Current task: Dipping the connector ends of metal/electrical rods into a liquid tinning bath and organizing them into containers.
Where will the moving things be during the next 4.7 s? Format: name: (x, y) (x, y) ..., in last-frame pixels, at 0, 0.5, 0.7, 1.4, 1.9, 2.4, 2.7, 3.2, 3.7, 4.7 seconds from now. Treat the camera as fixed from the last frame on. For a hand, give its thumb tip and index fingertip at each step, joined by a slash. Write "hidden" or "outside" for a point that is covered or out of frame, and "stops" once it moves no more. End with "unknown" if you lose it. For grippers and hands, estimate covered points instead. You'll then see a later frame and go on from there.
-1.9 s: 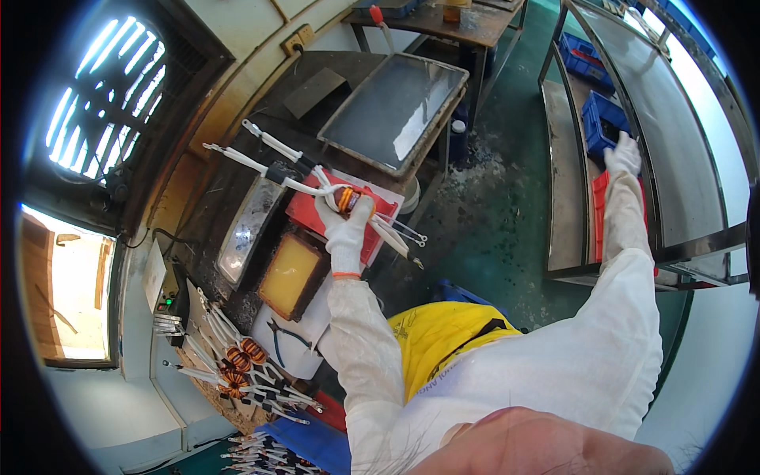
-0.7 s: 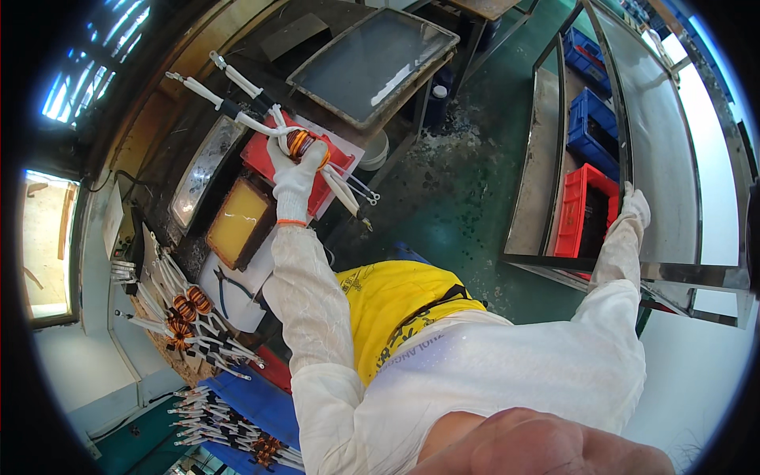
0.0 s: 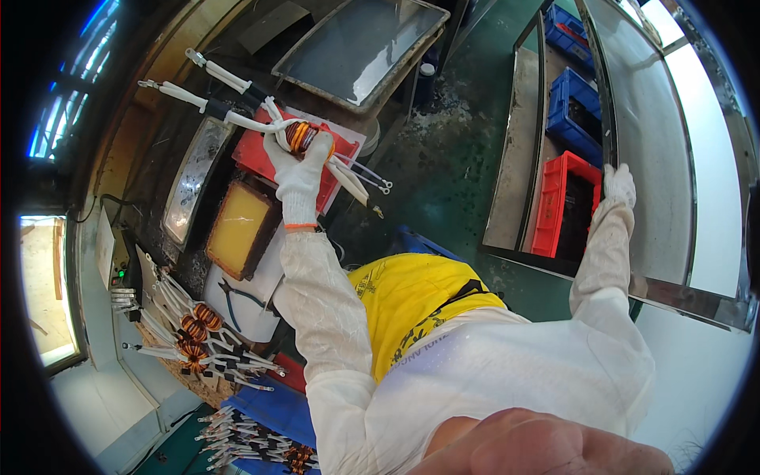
copper toroidal coil with white leads: (298, 137) (302, 135) (302, 135) (299, 138) (307, 134) (366, 115) (439, 94) (456, 87) (586, 65) (642, 143)
left hand: (328, 134)/(279, 124) (331, 131)/(285, 120) (329, 134)/(281, 122) (329, 133)/(284, 120) (336, 138)/(289, 120) (373, 151)/(328, 117) (377, 224)/(368, 198) (349, 284)/(339, 261) (365, 277)/(355, 252) (392, 262)/(388, 245)
right hand: (609, 162)/(618, 173) (606, 165)/(615, 175) (610, 181)/(618, 190) (530, 149)/(536, 135) (329, 157)/(319, 112) (370, 126)/(376, 88) (439, 103)/(441, 75) (462, 96)/(458, 71) (599, 75)/(596, 53) (634, 144)/(652, 130)

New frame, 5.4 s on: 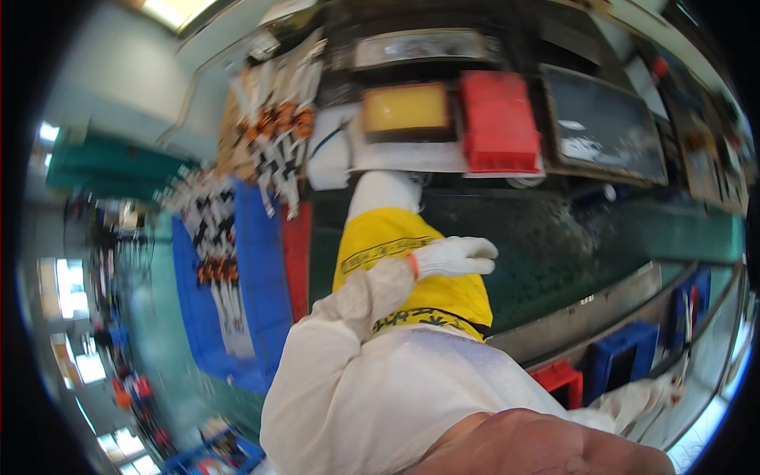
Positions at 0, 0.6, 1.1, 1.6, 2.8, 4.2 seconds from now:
copper toroidal coil with white leads: (264, 125) (264, 125) (264, 125) (269, 131) (281, 167) (360, 231)
left hand: (490, 268)/(491, 254) (429, 206)/(435, 195) (304, 161)/(306, 155) (284, 147)/(274, 152) (283, 198)/(289, 183) (284, 216)/(294, 214)
right hand: (679, 368)/(683, 374) (644, 360)/(654, 369) (514, 278)/(519, 275) (515, 283)/(521, 280) (519, 211)/(521, 195) (375, 245)/(371, 212)

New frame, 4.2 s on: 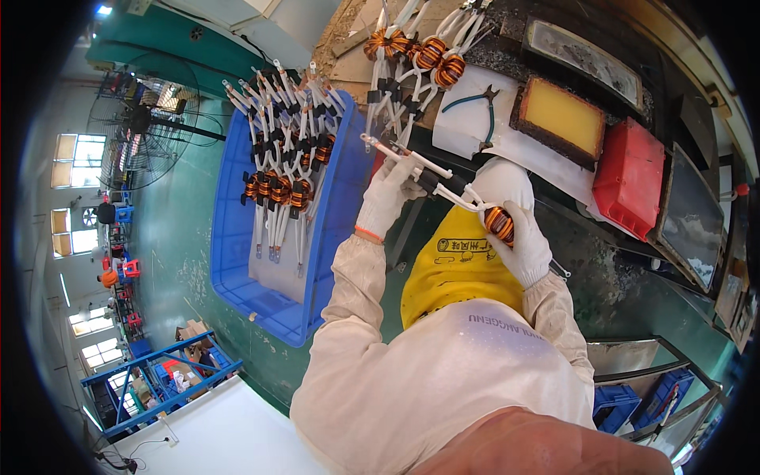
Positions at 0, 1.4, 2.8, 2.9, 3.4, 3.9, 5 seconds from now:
copper toroidal coil with white leads: (500, 224) (506, 216) (659, 185) (665, 187) (657, 176) stops
left hand: (406, 162)/(414, 163) (464, 208)/(473, 191) (597, 214)/(603, 197) (626, 205)/(638, 182) (628, 157)/(633, 146) stops
right hand: (494, 237)/(508, 204) (500, 231)/(512, 199) (656, 200)/(664, 174) (654, 194)/(666, 170) (644, 171)/(662, 167) stops

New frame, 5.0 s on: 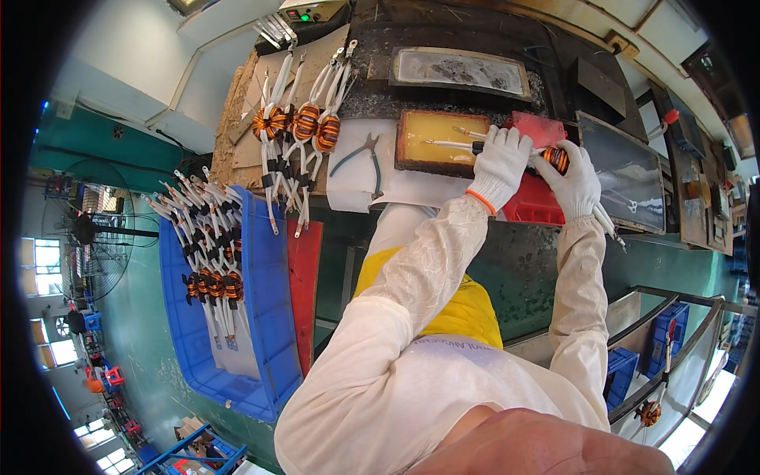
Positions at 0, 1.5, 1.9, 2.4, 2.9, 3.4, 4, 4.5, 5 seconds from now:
copper toroidal coil with white leads: (553, 160) (547, 119) stops
left hand: (524, 153)/(522, 145) (532, 111)/(534, 101) stops
right hand: (538, 161)/(560, 146) (536, 125)/(561, 111) stops

